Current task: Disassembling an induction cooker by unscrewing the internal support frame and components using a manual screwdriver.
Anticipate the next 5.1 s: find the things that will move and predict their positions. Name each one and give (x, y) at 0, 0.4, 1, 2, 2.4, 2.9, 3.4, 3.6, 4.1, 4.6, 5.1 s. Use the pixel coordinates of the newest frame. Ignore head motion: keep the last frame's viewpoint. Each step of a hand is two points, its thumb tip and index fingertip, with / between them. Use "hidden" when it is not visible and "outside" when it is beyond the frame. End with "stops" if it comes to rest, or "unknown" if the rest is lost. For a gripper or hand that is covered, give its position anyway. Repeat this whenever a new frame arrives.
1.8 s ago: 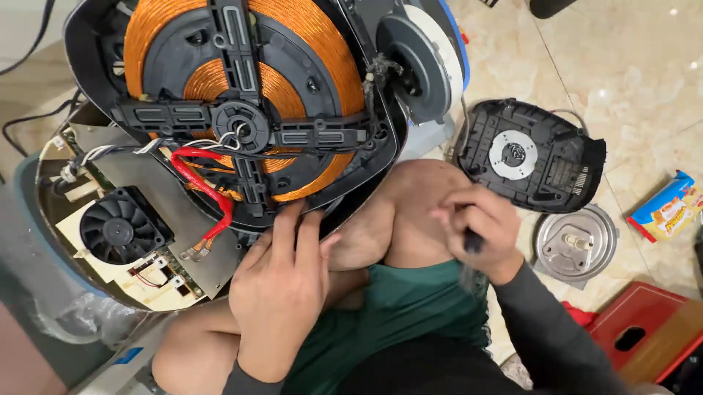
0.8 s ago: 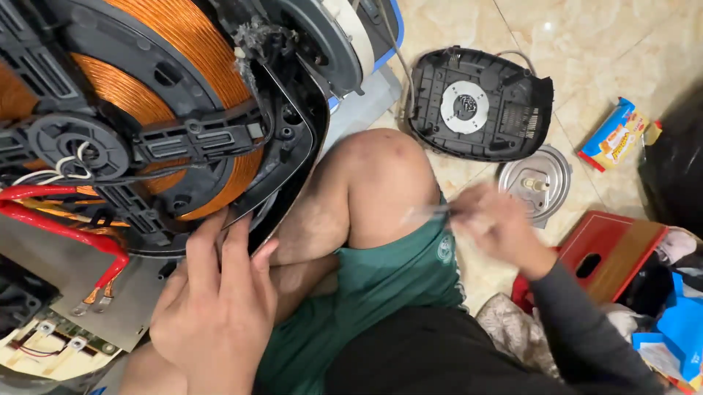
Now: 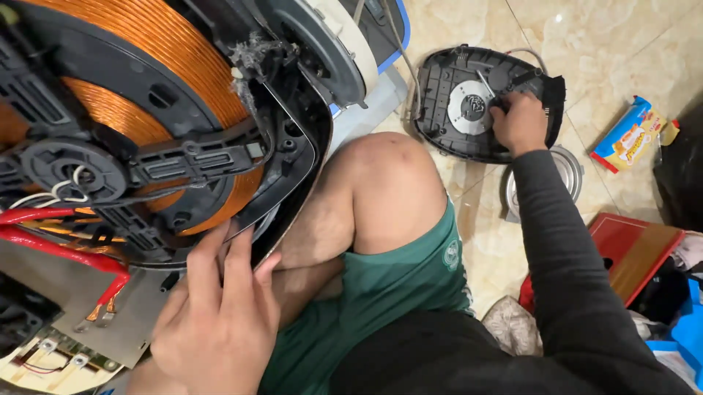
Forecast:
short black-handled screwdriver: (497, 99) (494, 92) (468, 151) stops
left hand: (263, 252)/(242, 224) (263, 253)/(241, 227) (261, 259)/(240, 231) (259, 265)/(236, 241) (255, 269)/(232, 245) (262, 267)/(230, 244) (262, 267)/(228, 244) (260, 270)/(227, 246) (263, 277)/(231, 254) stops
right hand: (496, 112)/(504, 102) (491, 100)/(497, 95) (466, 106)/(467, 101) (464, 104)/(469, 101) (468, 104)/(469, 99) (468, 109)/(466, 106) (469, 97)/(476, 89) (453, 14)/(451, 9) outside outside outside

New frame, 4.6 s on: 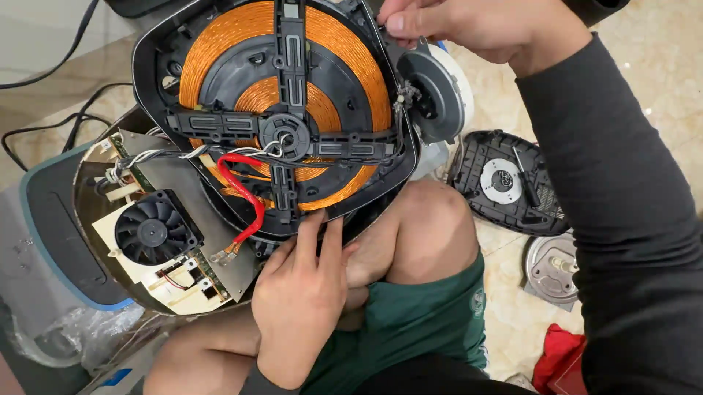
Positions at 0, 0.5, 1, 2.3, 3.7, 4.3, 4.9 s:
right hand: (399, 26)/(383, 26) (390, 22)/(380, 24) (387, 24)/(374, 23) (394, 26)/(401, 44) (388, 17)/(396, 24) (400, 30)/(387, 27) (516, 183)/(518, 177)

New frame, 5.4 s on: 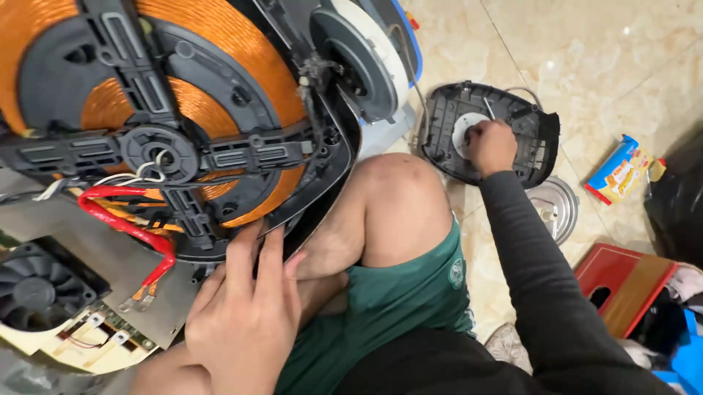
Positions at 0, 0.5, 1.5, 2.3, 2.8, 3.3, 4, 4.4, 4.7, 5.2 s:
small metal screw: hidden hidden (477, 133) (375, 111) hidden hidden hidden hidden hidden hidden
right hand: (474, 134)/(475, 132) (473, 137)/(476, 138) (482, 139)/(487, 140) (379, 127)/(390, 108) (361, 89)/(348, 73) (359, 82)/(341, 71) (354, 83)/(337, 80) (364, 90)/(343, 75) (358, 103)/(350, 69) (314, 204)/(348, 81)

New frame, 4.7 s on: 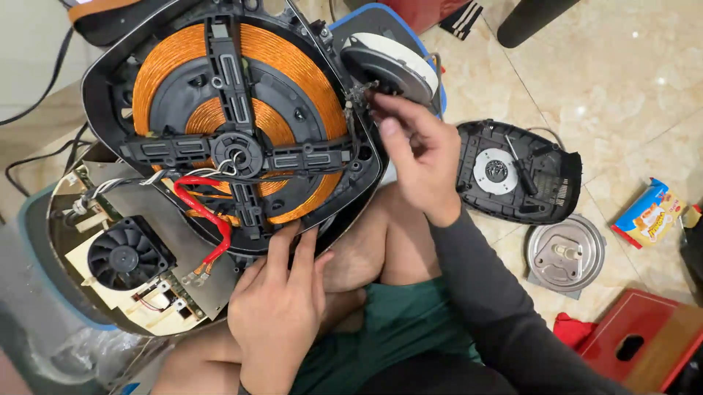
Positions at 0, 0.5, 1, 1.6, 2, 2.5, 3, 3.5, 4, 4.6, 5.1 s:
left hand: (319, 257)/(309, 229) (319, 256)/(305, 228) (319, 257)/(308, 228) (318, 258)/(309, 228) (318, 258)/(309, 226) (316, 256)/(306, 225) (316, 259)/(301, 229) (325, 269)/(304, 232) (88, 76)/(52, 44) (98, 69)/(89, 61) (109, 84)/(109, 79)
right hand: (385, 126)/(380, 100) (344, 206)/(378, 107) (345, 210)/(391, 114) (346, 207)/(383, 112) (346, 203)/(381, 113) (344, 206)/(354, 170) (341, 205)/(338, 186) (347, 210)/(328, 200) (350, 205)/(330, 198) (352, 210)/(331, 204) (349, 220)/(328, 215)

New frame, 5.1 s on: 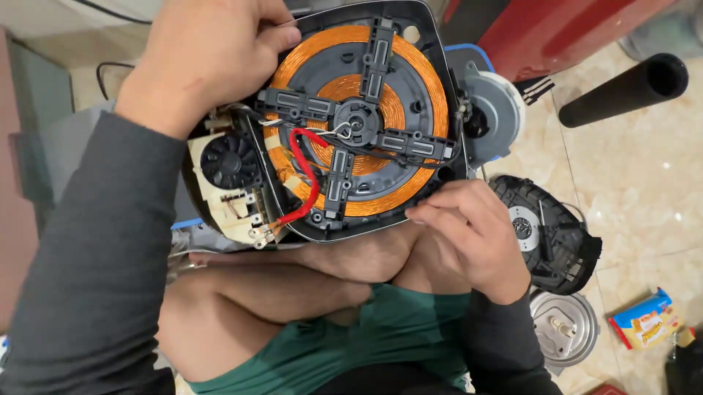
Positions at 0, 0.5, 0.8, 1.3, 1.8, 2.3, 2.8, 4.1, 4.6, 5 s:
opened induction cooker with copper coil: (332, 128) (329, 133) (328, 136) (326, 138) (332, 139) (333, 138) (327, 141) (329, 154) (324, 155) (319, 162)
left hand: (284, 34)/(282, 30) (283, 41)/(281, 39) (286, 43)/(280, 40) (277, 51)/(276, 49) (280, 44)/(272, 40) (263, 53)/(268, 51) (270, 47)/(270, 49) (300, 52)/(300, 49) (284, 183)/(303, 161) (334, 263)/(321, 249)
right hand: (424, 220)/(413, 208) (419, 219)/(405, 208) (419, 220)/(405, 208) (423, 224)/(404, 209) (400, 225)/(405, 213) (401, 226)/(407, 213) (402, 226)/(407, 214) (360, 250)/(366, 246) (359, 255)/(363, 252) (359, 257)/(363, 253)

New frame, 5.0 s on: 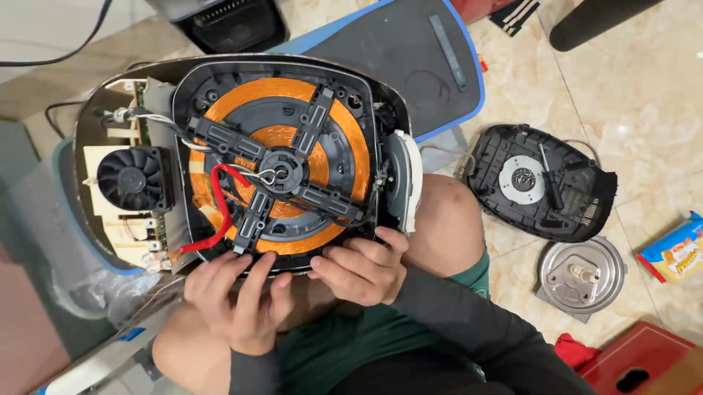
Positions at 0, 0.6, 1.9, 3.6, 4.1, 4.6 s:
opened induction cooker with copper coil: (250, 168) (256, 163) (274, 139) (295, 159) (308, 171) (313, 187)
left hand: (287, 268)/(271, 256) (293, 263)/(275, 257) (364, 225)/(389, 224) (360, 311)/(282, 322) (353, 309)/(332, 325) (309, 326)/(258, 271)
right hand: (311, 258)/(312, 256) (384, 96)/(383, 82) (565, 210)/(568, 204) unknown

